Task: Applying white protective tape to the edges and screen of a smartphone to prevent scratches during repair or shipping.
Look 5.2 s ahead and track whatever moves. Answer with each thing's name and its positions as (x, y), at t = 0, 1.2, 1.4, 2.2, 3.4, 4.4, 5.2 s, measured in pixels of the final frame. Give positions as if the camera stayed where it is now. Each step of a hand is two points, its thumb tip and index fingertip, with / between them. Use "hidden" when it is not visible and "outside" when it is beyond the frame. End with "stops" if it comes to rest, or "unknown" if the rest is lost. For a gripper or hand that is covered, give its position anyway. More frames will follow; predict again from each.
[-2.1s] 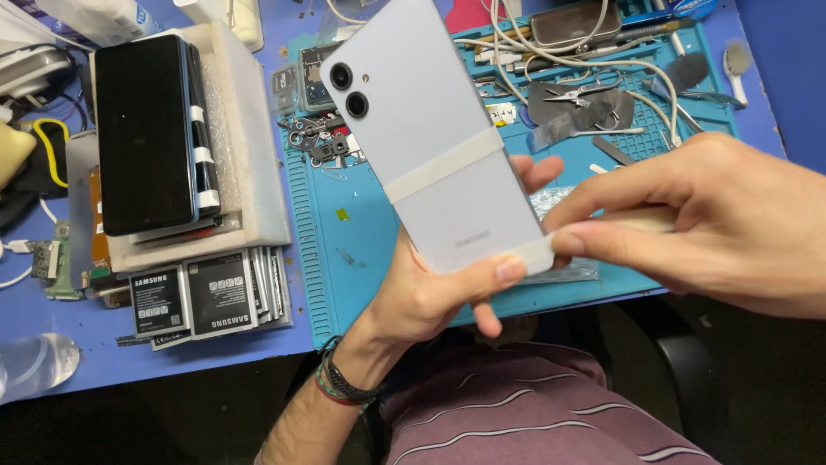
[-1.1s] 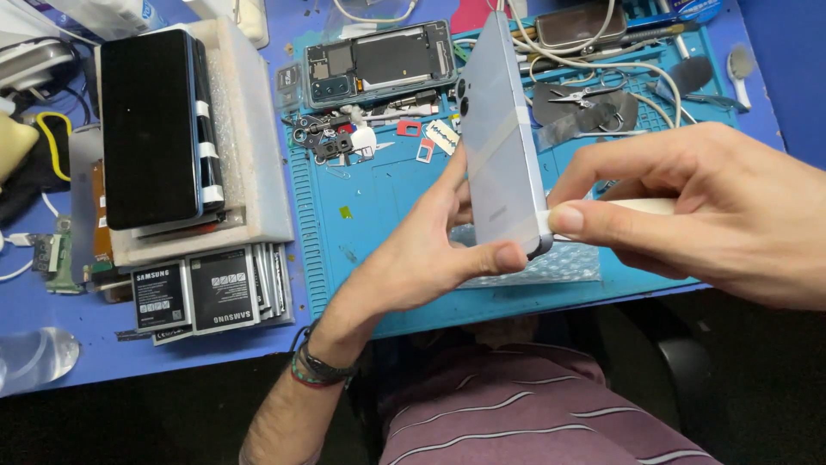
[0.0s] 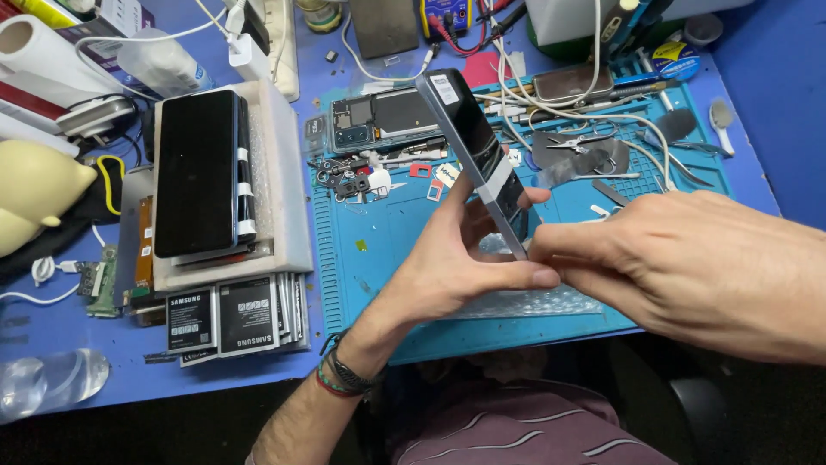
pale blue Samsung smartphone: (484, 168) (428, 187) (425, 193) (438, 183) (423, 211) (401, 168) (458, 146)
roll of white masking tape: hidden (669, 224) (660, 218) (626, 235) (576, 238) (570, 201) (579, 211)
left hand: (548, 279)/(522, 183) (534, 334)/(481, 158) (528, 348)/(482, 160) (528, 280)/(548, 211) (544, 291)/(533, 261) (524, 211)/(484, 185) (516, 248)/(485, 230)
right hand: (553, 281)/(576, 288) (597, 250)/(590, 261) (591, 241)/(576, 255) (573, 232)/(577, 245) (530, 229)/(523, 241) (527, 223)/(540, 158) (530, 242)/(536, 176)

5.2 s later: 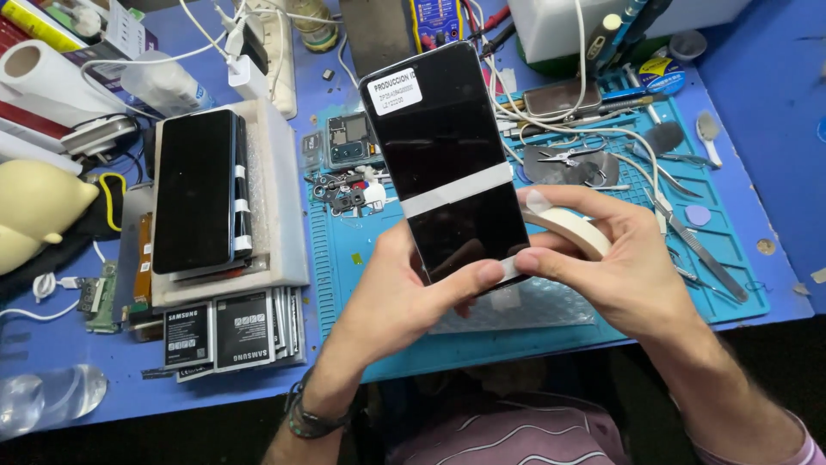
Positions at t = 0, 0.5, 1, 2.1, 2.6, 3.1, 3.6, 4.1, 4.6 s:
pale blue Samsung smartphone: (445, 168) (457, 152) (463, 153) (461, 150) (407, 194) (374, 200) (409, 207) (419, 209) (447, 249)
roll of white masking tape: (565, 230) (566, 232) (567, 227) (582, 238) (539, 247) (611, 219) (552, 222) (552, 224) (568, 264)
left hand: (501, 269)/(472, 250) (439, 255)/(398, 287) (449, 257)/(418, 281) (455, 255)/(456, 235) (514, 285)/(426, 166) (356, 185)/(425, 139) (401, 183)/(462, 155) (433, 198)/(467, 157) (458, 229)/(448, 200)
right hand: (518, 260)/(523, 196) (511, 257)/(521, 196) (517, 257)/(523, 195) (516, 261)/(531, 197) (496, 292)/(485, 248) (548, 233)/(582, 162) (509, 257)/(526, 180) (512, 263)/(524, 190) (535, 329)/(532, 225)

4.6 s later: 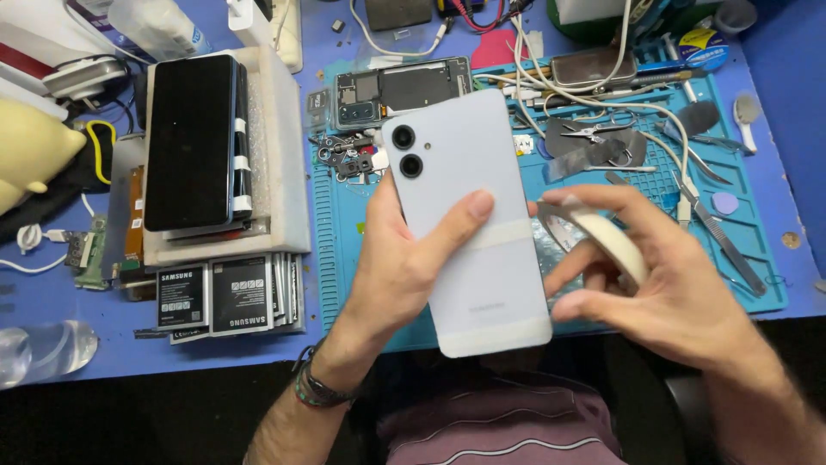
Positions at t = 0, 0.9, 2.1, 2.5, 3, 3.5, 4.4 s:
pale blue Samsung smartphone: (467, 222) (518, 239) (496, 224) (483, 216) (485, 231) (482, 258) (527, 261)
roll of white masking tape: (594, 245) (614, 195) (578, 202) (582, 192) (616, 191) (616, 183) (691, 222)
left hand: (483, 200)/(471, 169) (576, 280)/(492, 131) (531, 210)/(532, 180) (512, 210)/(509, 206) (520, 217)/(511, 216) (509, 228)/(421, 109) (551, 240)/(528, 177)
right hand: (551, 312)/(558, 201) (536, 237)/(593, 132) (507, 281)/(504, 180) (507, 268)/(491, 195) (545, 229)/(539, 181) (639, 197)/(603, 206) (612, 213)/(580, 240)

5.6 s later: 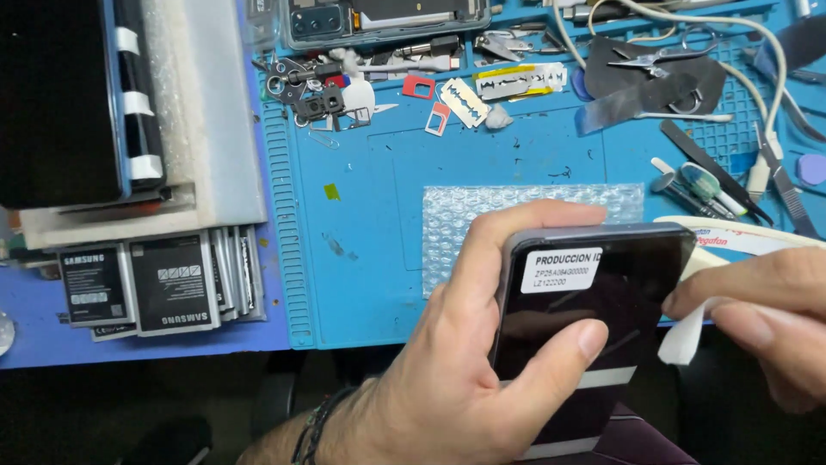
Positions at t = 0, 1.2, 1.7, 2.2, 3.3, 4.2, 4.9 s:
pale blue Samsung smartphone: (587, 333) (639, 261) (646, 266) (702, 245) (659, 197) (610, 222) (603, 212)
roll of white masking tape: (742, 252) hidden outside outside outside (812, 74) outside
left hand: (587, 331)/(584, 216) (611, 291)/(636, 204) (641, 298)/(632, 187) (671, 252)/(689, 225) (640, 184)/(693, 156) (630, 205)/(581, 53) (655, 169)/(711, 128)

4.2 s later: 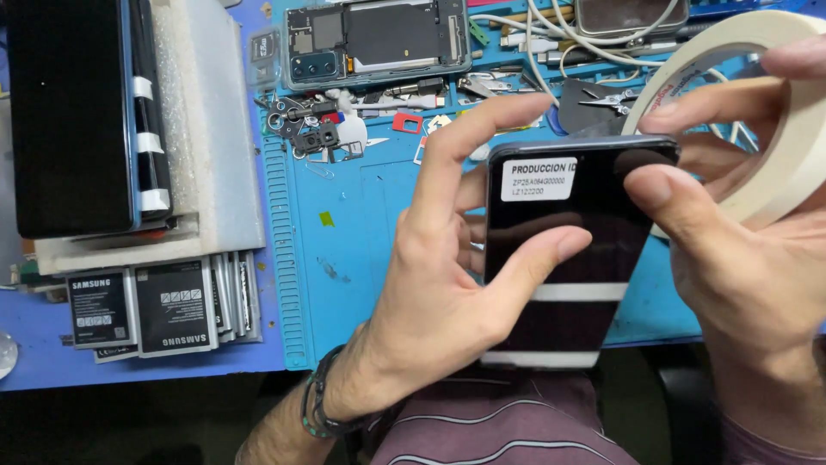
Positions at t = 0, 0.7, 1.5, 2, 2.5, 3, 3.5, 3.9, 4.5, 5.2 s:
pale blue Samsung smartphone: (570, 252) (560, 244) (557, 231) (577, 243) (586, 287) (572, 300) (566, 260) (585, 284) (587, 329) (522, 261)
roll of white masking tape: (733, 127) (759, 141) (739, 143) (734, 130) (707, 161) (704, 173) (734, 161) (796, 124) (760, 138) (694, 199)
left hand: (583, 239)/(535, 110) (597, 210)/(633, 180) (568, 217)/(485, 82) (535, 251)/(532, 188) (579, 305)/(573, 217) (558, 278)/(560, 186) (576, 281)/(538, 133) (601, 306)/(575, 156) (603, 345)/(600, 185) (540, 228)/(507, 113)
right hand: (643, 169)/(764, 62) (630, 186)/(777, 137) (628, 185)/(741, 100) (663, 166)/(766, 75) (670, 171)/(743, 81) (670, 180)/(740, 88) (662, 189)/(757, 82) (662, 205)/(759, 96) (643, 216)/(718, 170) (628, 217)/(691, 143)

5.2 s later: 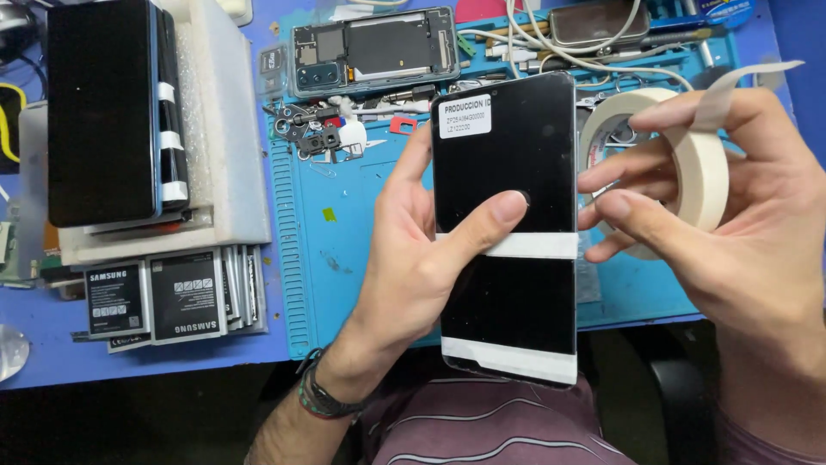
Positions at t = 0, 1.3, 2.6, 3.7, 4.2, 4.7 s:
pale blue Samsung smartphone: (506, 230) (560, 235) (546, 215) (494, 254) (494, 222) (486, 244)
roll of white masking tape: (653, 174) (607, 188) (677, 179) (642, 208) (608, 202) (641, 205)
left hand: (519, 194)/(489, 104) (554, 340)/(511, 120) (471, 187)/(479, 187) (497, 196)/(493, 129) (514, 203)/(473, 140) (537, 231)/(483, 175)
right hand: (599, 194)/(647, 127) (591, 184)/(600, 122) (591, 216)/(689, 150) (633, 237)/(637, 165) (599, 195)/(565, 230) (571, 192)/(570, 226)

